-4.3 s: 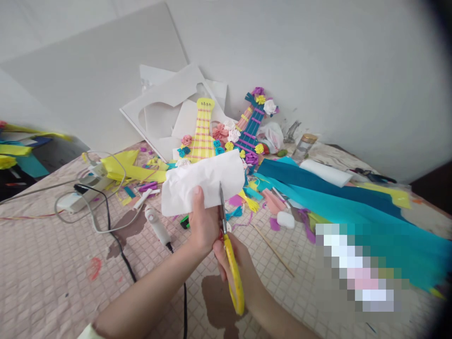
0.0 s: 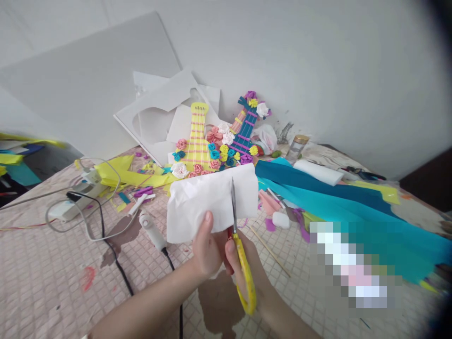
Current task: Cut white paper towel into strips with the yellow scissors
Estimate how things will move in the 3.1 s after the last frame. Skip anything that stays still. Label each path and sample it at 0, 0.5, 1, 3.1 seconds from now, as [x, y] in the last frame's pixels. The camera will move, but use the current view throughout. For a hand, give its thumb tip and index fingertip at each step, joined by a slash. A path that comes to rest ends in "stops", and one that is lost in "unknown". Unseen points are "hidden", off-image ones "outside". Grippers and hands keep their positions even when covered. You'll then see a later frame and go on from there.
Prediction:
right hand: [224, 241]/[223, 249] [226, 242]/[223, 252] [234, 245]/[229, 255] [229, 240]/[225, 253]

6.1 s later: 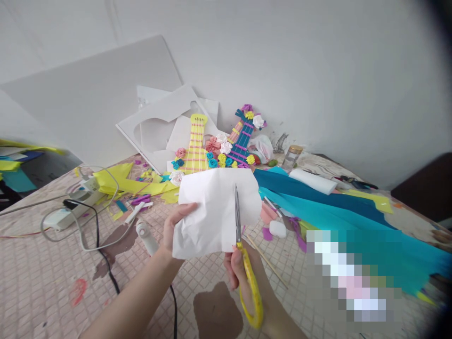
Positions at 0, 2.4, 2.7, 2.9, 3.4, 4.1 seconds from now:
white paper towel sheet: [215, 211] [217, 220] stops
left hand: [200, 207]/[201, 204] [199, 210]/[201, 208] [200, 209]/[207, 202] [200, 209]/[212, 202] [202, 209]/[209, 207] [201, 209]/[208, 206]
right hand: [234, 249]/[231, 263] [240, 253]/[228, 261] [239, 249]/[235, 267] [238, 248]/[234, 265] [237, 247]/[237, 268] [234, 245]/[239, 266]

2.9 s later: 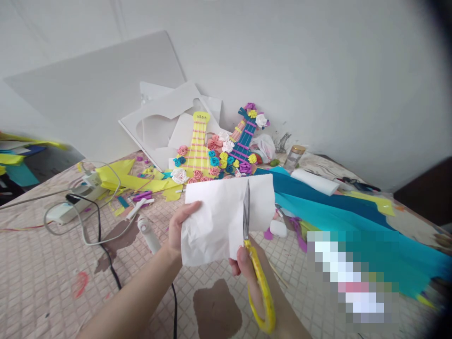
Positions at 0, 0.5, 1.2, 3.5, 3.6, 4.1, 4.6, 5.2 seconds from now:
yellow-handled scissors: [249, 249] [249, 248] [248, 246] [250, 250] [247, 251] [251, 265] [268, 216] [262, 212]
white paper towel sheet: [219, 218] [219, 220] [220, 220] [219, 218] [217, 218] [190, 203] [202, 248] [162, 272]
white paper towel strip: hidden hidden hidden hidden hidden hidden [241, 241] [231, 249]
left hand: [202, 206]/[214, 199] [204, 206]/[212, 204] [203, 206]/[211, 203] [208, 204]/[212, 206] [210, 202]/[215, 204] [180, 185]/[193, 178] [202, 220]/[209, 217] [164, 250]/[168, 246]
right hand: [240, 245]/[236, 262] [239, 244]/[239, 265] [236, 242]/[240, 264] [245, 236]/[238, 265] [243, 233]/[237, 267] [259, 269]/[256, 296] [242, 227]/[256, 227] [259, 219]/[260, 215]

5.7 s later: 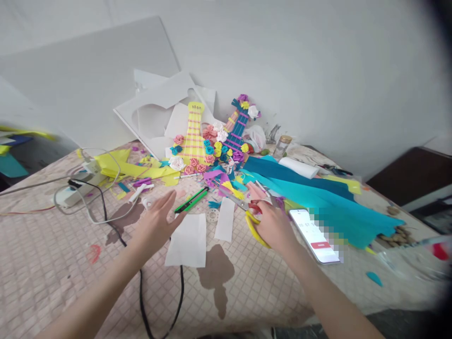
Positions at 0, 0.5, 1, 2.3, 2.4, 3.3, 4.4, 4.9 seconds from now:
yellow-handled scissors: [246, 210] [244, 222] [241, 227] [286, 254] [310, 244] [274, 231] [242, 197] [248, 199]
white paper towel sheet: [187, 240] [187, 240] [187, 240] [187, 240] [187, 240] [187, 240] [189, 225] [217, 222]
left hand: [185, 216]/[182, 196] [239, 212]/[239, 219] [221, 146]/[218, 151] [197, 156]/[195, 161] [200, 170]/[200, 173] [170, 224]/[170, 229] [188, 212]/[190, 198] [208, 217]/[217, 207]
right hand: [251, 216]/[254, 209] [244, 226]/[246, 220] [250, 234]/[249, 225] [278, 261]/[275, 249] [291, 258]/[300, 253] [257, 240]/[267, 240] [230, 199]/[235, 206] [230, 206]/[240, 209]

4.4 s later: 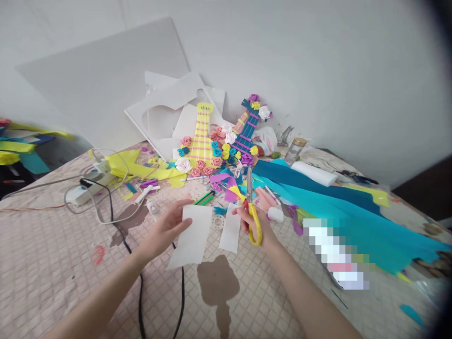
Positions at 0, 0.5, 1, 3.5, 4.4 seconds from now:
yellow-handled scissors: [251, 206] [257, 208] [271, 202] [240, 225] [259, 215]
white paper towel sheet: [192, 234] [223, 233] [217, 224] [195, 247] [215, 238]
left hand: [191, 219]/[194, 203] [213, 227]/[223, 215] [213, 221]/[215, 225] [151, 260]/[164, 245] [204, 240]/[215, 230]
right hand: [238, 208]/[243, 215] [237, 215]/[248, 219] [252, 203]/[257, 207] [226, 226]/[234, 236] [239, 218]/[248, 220]

